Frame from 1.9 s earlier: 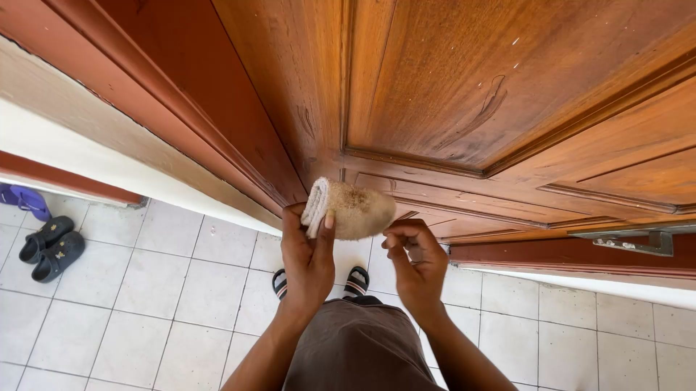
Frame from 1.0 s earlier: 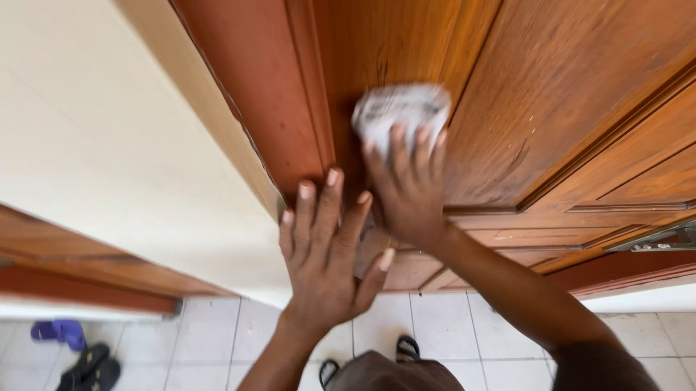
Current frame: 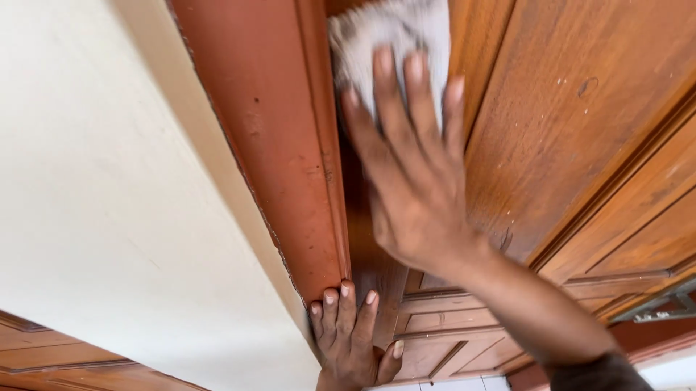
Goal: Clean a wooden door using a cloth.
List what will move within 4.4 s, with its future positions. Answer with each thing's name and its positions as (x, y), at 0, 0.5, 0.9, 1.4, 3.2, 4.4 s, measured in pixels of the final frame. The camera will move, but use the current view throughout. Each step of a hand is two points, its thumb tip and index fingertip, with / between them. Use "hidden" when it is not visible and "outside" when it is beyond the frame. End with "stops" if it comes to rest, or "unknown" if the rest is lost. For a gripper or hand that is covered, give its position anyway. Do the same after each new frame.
white stained cleaning cloth: (389, 54) outside outside (419, 26) (420, 141) (408, 285)
left hand: (394, 342)/(367, 294) (392, 319)/(382, 285) (399, 319)/(381, 287) (389, 293)/(374, 258) (369, 217)/(373, 198) (410, 236)/(399, 206)
right hand: (395, 144)/(361, 89) (403, 105)/(363, 36) (404, 100)/(360, 16) (411, 115)/(373, 52) (419, 202)/(401, 197) (419, 290)/(408, 291)

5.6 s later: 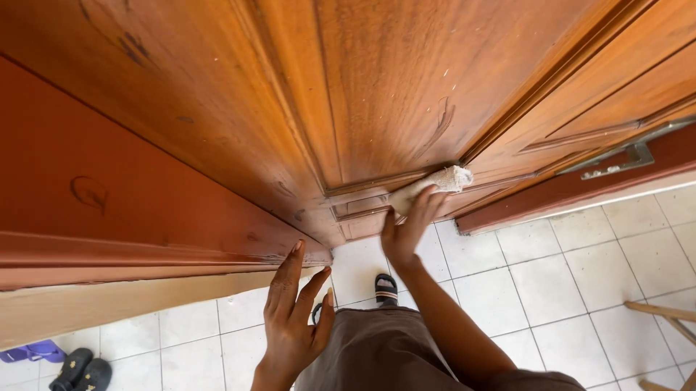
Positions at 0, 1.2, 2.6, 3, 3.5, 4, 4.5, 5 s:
white stained cleaning cloth: (430, 190) (409, 179) (343, 171) (332, 187) (354, 187) (385, 196) (369, 210) (387, 206)
left hand: (329, 291)/(326, 270) (278, 302)/(283, 280) (284, 293)/(291, 275) (288, 290)/(295, 274) (285, 288)/(293, 274) (284, 292)/(291, 277) (285, 283)/(290, 264) (294, 289)/(300, 268)
right hand: (380, 210)/(409, 188) (399, 176)/(406, 176) (334, 178)/(341, 172) (330, 193)/(331, 178) (350, 196)/(356, 186) (369, 204)/(393, 192) (344, 221)/(374, 203) (367, 218)/(396, 201)

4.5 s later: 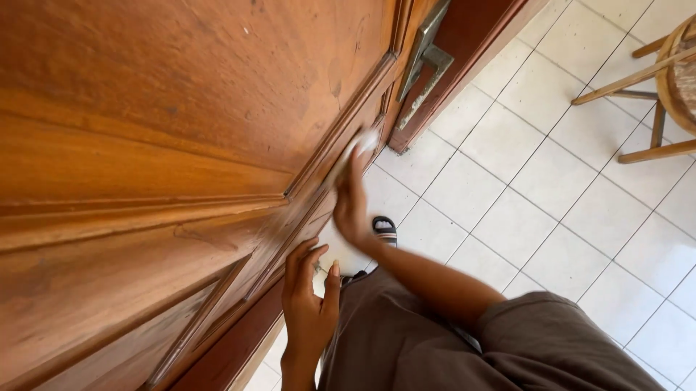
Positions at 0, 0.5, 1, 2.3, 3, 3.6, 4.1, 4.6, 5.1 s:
white stained cleaning cloth: (355, 155) (367, 140) (372, 137) (315, 214) (385, 130) (359, 160) (340, 173) (338, 181) (324, 197)
left hand: (332, 265)/(324, 247) (343, 264)/(335, 244) (338, 268)/(332, 250) (331, 273)/(324, 254) (330, 273)/(324, 261) (318, 275)/(313, 261) (312, 285)/(308, 269) (309, 284)/(307, 273) (321, 281)/(318, 269)
right hand: (342, 181)/(354, 146) (360, 164)/(371, 130) (368, 158)/(371, 135) (337, 194)/(343, 169) (384, 138)/(395, 115) (352, 169)/(355, 152) (336, 183)/(338, 167) (342, 178)/(351, 166) (336, 185)/(347, 170)

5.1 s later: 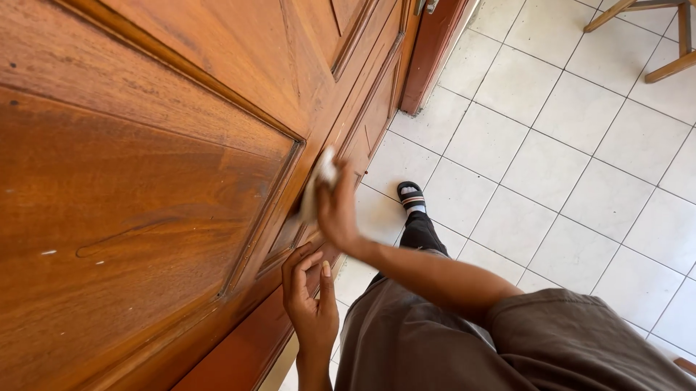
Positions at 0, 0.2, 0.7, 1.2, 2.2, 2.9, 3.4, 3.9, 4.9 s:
white stained cleaning cloth: (319, 182) (345, 145) (341, 171) (314, 219) (296, 221) (326, 243) (328, 259) (291, 328) (290, 287)
left hand: (326, 266)/(322, 255) (324, 268)/(320, 257) (317, 274)/(312, 264) (307, 280)/(302, 269) (330, 254)/(322, 246) (322, 252)/(323, 230) (321, 283)/(321, 252) (285, 310)/(287, 326) (303, 274)/(282, 303)
right hand: (329, 169)/(337, 151) (350, 144)/(354, 133) (345, 164)/(355, 151) (321, 199)/(325, 189) (298, 210)/(288, 196) (320, 224)/(296, 209) (323, 246)/(324, 248) (312, 277)/(308, 277) (310, 302)/(308, 306)

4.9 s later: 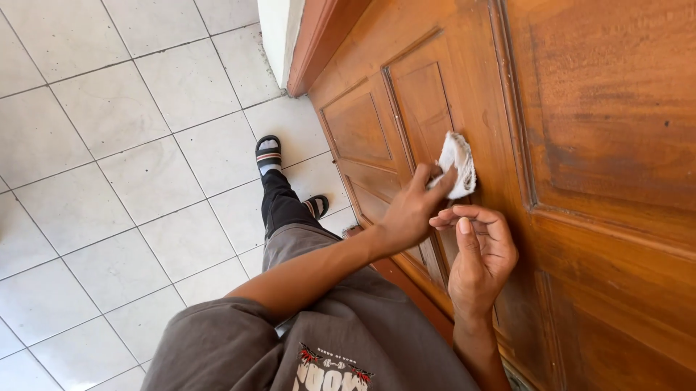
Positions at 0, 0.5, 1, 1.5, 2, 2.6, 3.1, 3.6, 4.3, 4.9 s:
white stained cleaning cloth: (454, 168) (456, 146) (408, 84) (408, 155) (419, 115) (474, 146) (467, 162) (462, 194) (393, 76) (388, 83)
left hand: (445, 185)/(452, 148) (441, 178)/(454, 142) (408, 107)/(408, 73) (414, 168)/(408, 140) (424, 147)/(417, 110) (452, 156)/(456, 119) (450, 172)/(461, 141) (440, 195)/(453, 174) (398, 100)/(390, 69) (397, 101)/(393, 81)
right hand: (463, 220)/(458, 210) (455, 222)/(450, 212) (438, 224)/(431, 215) (444, 216)/(438, 207) (456, 223)/(450, 215) (468, 216)/(463, 208) (472, 218)/(467, 209) (456, 227)/(453, 219) (449, 224)/(444, 217) (449, 225)/(444, 218)

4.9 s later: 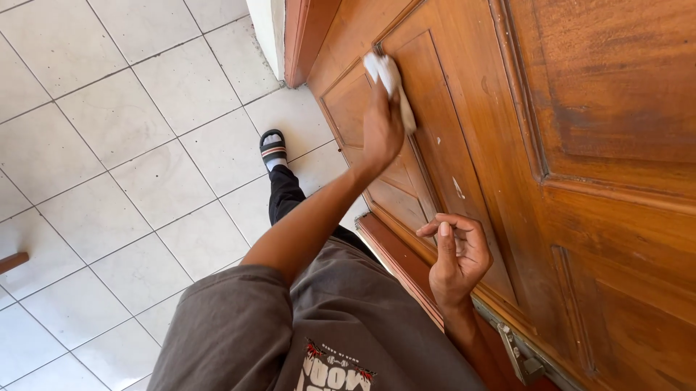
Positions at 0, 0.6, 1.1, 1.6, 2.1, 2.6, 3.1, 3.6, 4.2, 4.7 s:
white stained cleaning cloth: (388, 84) (430, 222) (484, 255) (533, 363) (530, 339) (528, 284) (551, 259) (524, 283) (487, 271) (468, 216)
left hand: (397, 102)/(393, 81) (435, 220)/(431, 213) (485, 266)/(478, 249) (486, 270)/(489, 261) (555, 295)/(566, 289) (532, 276)/(531, 272) (526, 274)/(527, 269) (538, 292)/(532, 273) (519, 279)/(503, 265) (517, 251)/(505, 239)
right hand: (444, 225)/(439, 217) (441, 243)/(442, 233) (478, 262)/(483, 253) (539, 369)/(532, 377) (535, 340)/(544, 355) (525, 292)/(546, 302) (539, 264)/(568, 276) (509, 291)/(516, 290) (482, 276)/(490, 284) (470, 238)/(471, 247)

